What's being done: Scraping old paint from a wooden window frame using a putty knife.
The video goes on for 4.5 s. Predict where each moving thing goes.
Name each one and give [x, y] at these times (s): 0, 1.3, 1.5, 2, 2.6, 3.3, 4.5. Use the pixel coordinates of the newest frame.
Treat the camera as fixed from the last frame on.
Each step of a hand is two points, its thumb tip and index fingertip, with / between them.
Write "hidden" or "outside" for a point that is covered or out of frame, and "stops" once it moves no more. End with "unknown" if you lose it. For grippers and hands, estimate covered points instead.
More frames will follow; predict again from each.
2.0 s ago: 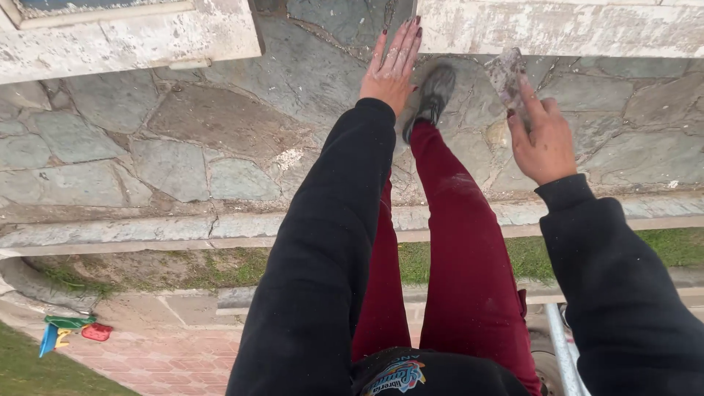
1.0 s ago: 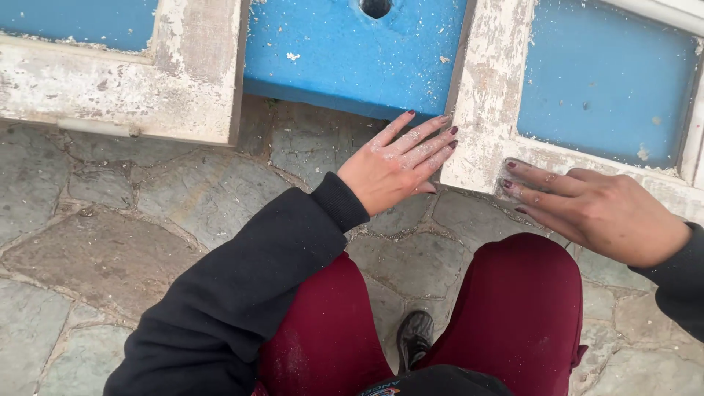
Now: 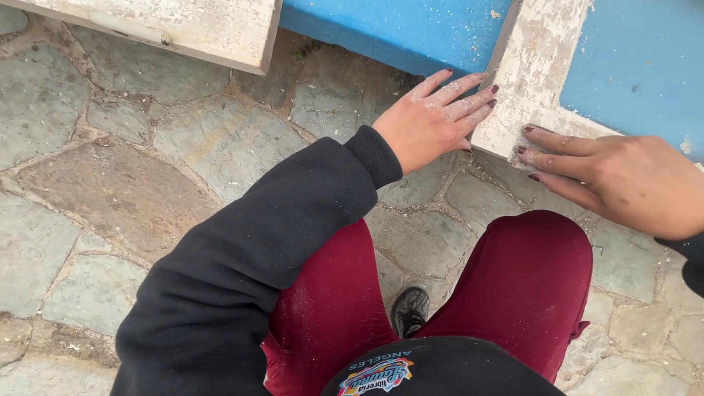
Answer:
putty knife with wooden handle: [567, 165] [540, 156] [547, 159] [528, 150] [552, 173] [696, 233] [618, 152]
left hand: [466, 144]/[488, 99] [472, 105]/[492, 106] [475, 104]/[492, 101] [483, 92]/[512, 108] [496, 84]/[527, 80] [510, 112]/[517, 109] [509, 117]/[518, 109]
right hand: [551, 178]/[533, 158] [516, 159]/[505, 132] [520, 159]/[506, 129] [512, 149]/[505, 126] [530, 179]/[519, 149] [685, 252]/[672, 208] [595, 168]/[573, 132]

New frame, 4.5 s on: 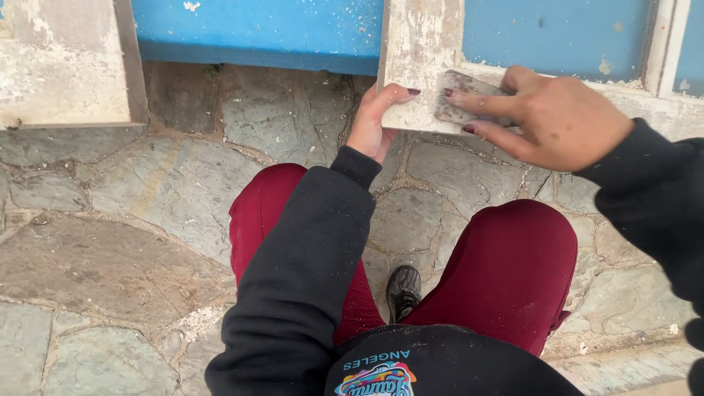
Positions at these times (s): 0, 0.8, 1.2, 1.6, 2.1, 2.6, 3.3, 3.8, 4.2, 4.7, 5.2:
putty knife with wooden handle: [497, 103] [481, 125] [443, 84] [445, 83] [430, 63] [410, 30] [414, 21] [445, 46] [473, 68] [451, 51] outside
left hand: [399, 93]/[410, 82] [392, 76]/[411, 68] [376, 48]/[401, 56] [386, 34]/[406, 46] [379, 37]/[396, 40] [372, 51]/[400, 50] [374, 49]/[400, 49] [397, 32]/[410, 40] [395, 50]/[408, 48] [401, 67]/[408, 52] [408, 86]/[381, 48]
right hand: [482, 124]/[454, 94] [459, 142]/[448, 102] [421, 78]/[422, 62] [420, 75]/[429, 57] [402, 57]/[413, 35] [393, 28]/outside [399, 16]/outside unknown

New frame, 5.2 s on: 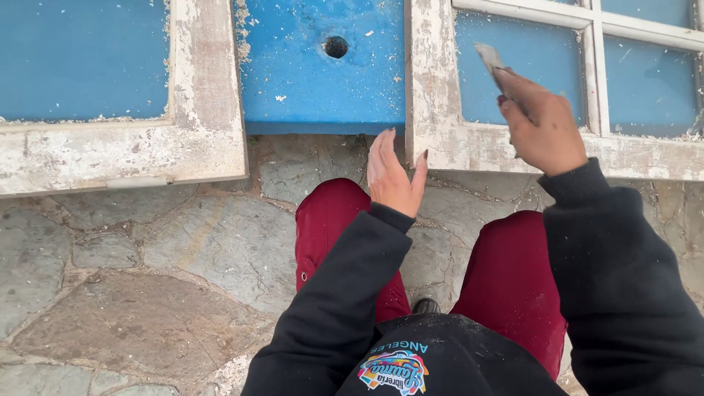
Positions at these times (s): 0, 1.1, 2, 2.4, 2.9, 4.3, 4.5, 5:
putty knife with wooden handle: [512, 88] outside [471, 107] [435, 107] [432, 102] [437, 138] [446, 114] [441, 60]
left hand: [431, 157]/[411, 134] [464, 169]/[488, 128] [427, 159]/[429, 128] [407, 141]/[415, 126] [412, 161]/[418, 139] [414, 169]/[423, 148] stops
right hand: [505, 110]/[496, 77] outside [460, 104]/[449, 86] [414, 91]/[404, 92] [413, 94]/[403, 85] [415, 123]/[406, 113] [420, 111]/[407, 95] [426, 57]/[407, 41]

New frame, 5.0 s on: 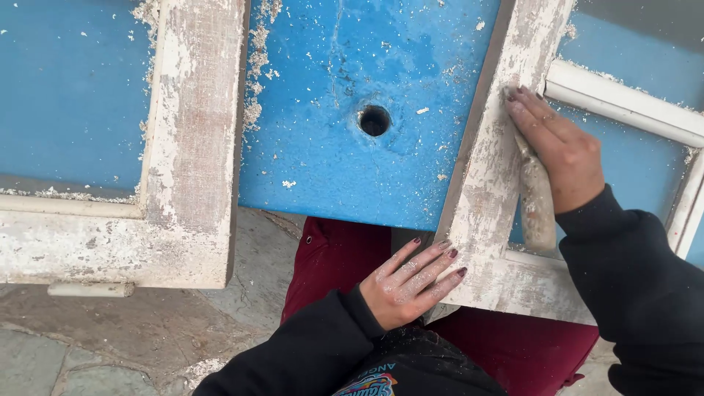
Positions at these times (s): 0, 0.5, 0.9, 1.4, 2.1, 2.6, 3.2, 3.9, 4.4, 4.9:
putty knife with wooden handle: [531, 167] [491, 198] [526, 145] [525, 165] [542, 99] [535, 111] [537, 139] [525, 120] [537, 109] [550, 65]
left hand: [441, 285]/[459, 271] [435, 274]/[453, 260] [435, 279]/[452, 264] [437, 275]/[454, 260] [440, 279]/[456, 266] [440, 276]/[455, 262] [440, 276]/[455, 264] [442, 274]/[454, 263] [441, 271]/[453, 261] [436, 272]/[448, 261]
right hand: [515, 147]/[501, 118] [484, 161]/[474, 133] [507, 122]/[498, 93] [505, 137]/[497, 107] [523, 75]/[515, 48] [518, 80]/[507, 44] [503, 110]/[500, 73] [525, 83]/[528, 61] [527, 60]/[522, 40] [538, 29]/[531, 4]

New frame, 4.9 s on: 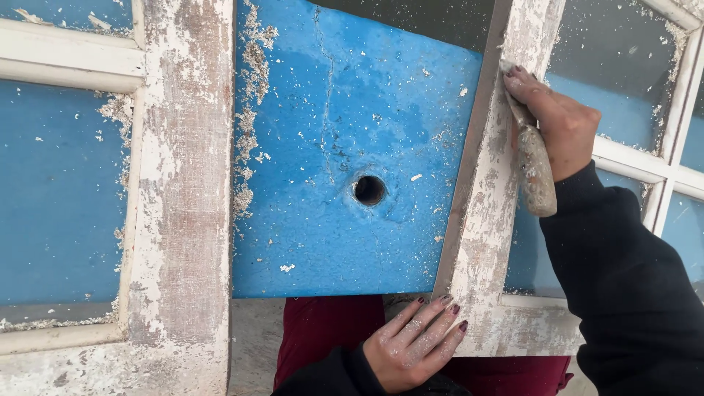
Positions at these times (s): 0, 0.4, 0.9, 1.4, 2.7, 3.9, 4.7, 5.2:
putty knife with wooden handle: [528, 134] [531, 122] [530, 109] [554, 48] [564, 22] [562, 61] [580, 5] [561, 104]
left hand: [447, 340]/[458, 327] [446, 339]/[457, 329] [445, 329]/[451, 325] [442, 323]/[447, 317] [442, 324]/[446, 312] [437, 333]/[443, 320] [441, 329]/[443, 325] [440, 336]/[443, 332]
right hand: [513, 102]/[506, 81] [517, 89]/[515, 65] [517, 74]/[515, 49] [544, 18]/outside outside [553, 25]/[551, 0] outside [539, 61]/[540, 47]

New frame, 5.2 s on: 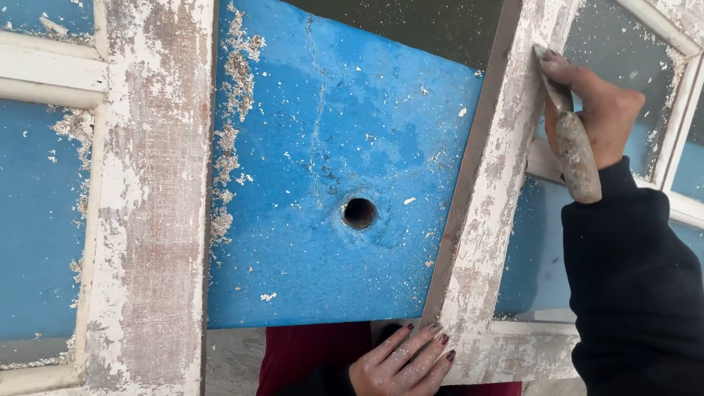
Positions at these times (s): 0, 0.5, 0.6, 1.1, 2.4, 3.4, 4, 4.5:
putty knife with wooden handle: [568, 119] [551, 138] [565, 98] [521, 323] outside [569, 386] [551, 357] [567, 340]
left hand: [442, 358]/[444, 356] [448, 360]/[449, 359] [446, 363]/[450, 360] [445, 364]/[454, 351] [506, 353]/[527, 312] [499, 346]/[536, 314] [477, 359]/[512, 321] [477, 360]/[510, 322]
right hand: [544, 72]/[545, 58] [537, 95]/[541, 73] [546, 70]/[544, 47] [495, 290]/[485, 270] outside [576, 356]/[581, 346] [565, 323]/[573, 321] [584, 317]/[593, 312]

